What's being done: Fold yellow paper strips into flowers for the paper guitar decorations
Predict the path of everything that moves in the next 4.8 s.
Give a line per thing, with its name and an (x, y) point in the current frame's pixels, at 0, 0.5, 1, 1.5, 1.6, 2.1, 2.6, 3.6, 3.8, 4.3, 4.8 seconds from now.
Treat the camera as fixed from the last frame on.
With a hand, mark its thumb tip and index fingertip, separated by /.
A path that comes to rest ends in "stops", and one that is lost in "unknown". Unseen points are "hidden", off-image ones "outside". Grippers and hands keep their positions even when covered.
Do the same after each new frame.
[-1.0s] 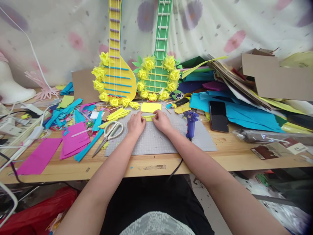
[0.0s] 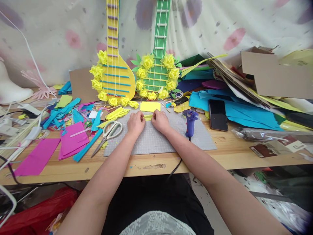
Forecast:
left hand: (143, 119)/(144, 118) (146, 119)/(146, 119) (142, 120)/(146, 120) (147, 115)/(145, 115) (147, 117)/(145, 115) (147, 120)/(145, 114) (147, 119)/(147, 118) (146, 121)/(146, 119) (146, 121)/(146, 119) (149, 115)/(147, 115) (150, 117)/(148, 116)
right hand: (154, 118)/(152, 117) (153, 117)/(152, 118) (157, 118)/(153, 117) (157, 118)/(153, 115) (155, 118)/(153, 114) (154, 119)/(150, 113) (153, 119)/(151, 116) (150, 120)/(150, 118) (150, 119)/(149, 116) (151, 114)/(154, 109) (151, 112)/(155, 109)

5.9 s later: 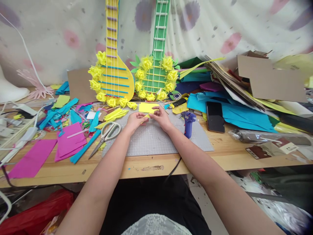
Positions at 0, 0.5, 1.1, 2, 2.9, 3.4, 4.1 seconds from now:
narrow folded yellow paper strip: (147, 117) (149, 116) (148, 117) (145, 119) (150, 115) (148, 114) (114, 112)
left hand: (152, 118)/(147, 117) (152, 118)/(147, 117) (152, 118)/(146, 117) (149, 114)/(146, 115) (149, 116)/(144, 120) (149, 116)/(142, 114) (114, 115)/(107, 111)
right hand: (149, 115)/(153, 110) (152, 111)/(158, 106) (149, 112)/(154, 106) (149, 113)/(154, 108) (155, 109)/(162, 105) (154, 109)/(160, 106) (149, 116)/(149, 111)

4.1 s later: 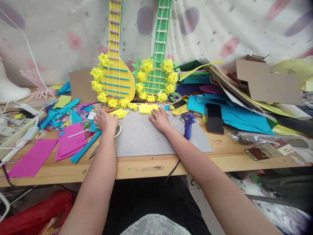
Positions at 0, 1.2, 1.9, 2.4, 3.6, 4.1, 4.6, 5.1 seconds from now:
wide yellow paper strip: (148, 109) (145, 120) (144, 119) (145, 119) (144, 119) (143, 117) (148, 110) (145, 115)
left hand: (114, 115)/(108, 112) (138, 120)/(136, 111) (137, 118)/(132, 110) (137, 118)/(134, 111) (133, 121)/(135, 117) (134, 112)/(133, 110) (143, 112)/(143, 110) (143, 118)/(140, 107)
right hand: (149, 117)/(150, 112) (153, 121)/(152, 113) (152, 119)/(154, 113) (151, 118)/(155, 115) (155, 121)/(154, 118) (153, 115)/(149, 113) (158, 110)/(159, 103) (153, 117)/(148, 110)

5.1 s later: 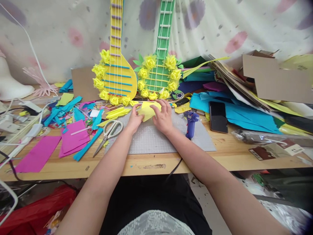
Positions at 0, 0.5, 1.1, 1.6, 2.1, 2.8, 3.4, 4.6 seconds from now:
left hand: (145, 116)/(142, 105) (142, 118)/(144, 117) (142, 119)/(143, 119) (142, 119)/(143, 119) (146, 119)/(143, 120) (145, 119)/(144, 120) (144, 120)/(142, 117) (140, 114)/(144, 108)
right hand: (156, 115)/(150, 107) (155, 114)/(152, 115) (149, 119)/(149, 120) (149, 119)/(151, 120) (149, 119)/(151, 120) (151, 118)/(151, 115) (152, 118)/(152, 114) (160, 111)/(158, 108)

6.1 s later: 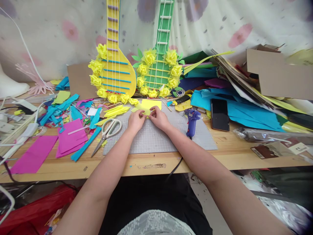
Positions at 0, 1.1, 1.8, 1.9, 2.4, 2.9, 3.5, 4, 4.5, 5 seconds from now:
left hand: (146, 116)/(145, 112) (144, 116)/(145, 113) (142, 117)/(145, 117) (140, 117)/(145, 116) (139, 109)/(146, 105) (140, 109)/(146, 107) (141, 112)/(140, 108) (143, 118)/(141, 106) (143, 119)/(143, 111) (145, 117)/(146, 117)
right hand: (150, 116)/(150, 111) (150, 117)/(149, 114) (151, 117)/(148, 116) (151, 117)/(148, 116) (151, 117)/(148, 116) (158, 111)/(155, 107) (153, 117)/(145, 114) (150, 119)/(147, 118) (150, 116)/(148, 112) (150, 116)/(148, 116)

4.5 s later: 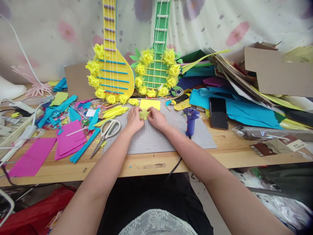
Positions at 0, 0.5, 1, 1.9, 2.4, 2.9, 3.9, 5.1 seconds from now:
left hand: (142, 119)/(142, 111) (144, 117)/(145, 117) (137, 119)/(143, 115) (143, 116)/(145, 116) (143, 119)/(147, 116) (145, 116)/(146, 112) (147, 116)/(146, 117) (135, 116)/(141, 112)
right hand: (149, 117)/(147, 112) (149, 116)/(147, 116) (152, 117)/(148, 116) (156, 116)/(153, 112) (153, 120)/(149, 113) (150, 117)/(150, 112) (153, 115)/(149, 113) (148, 118)/(147, 115)

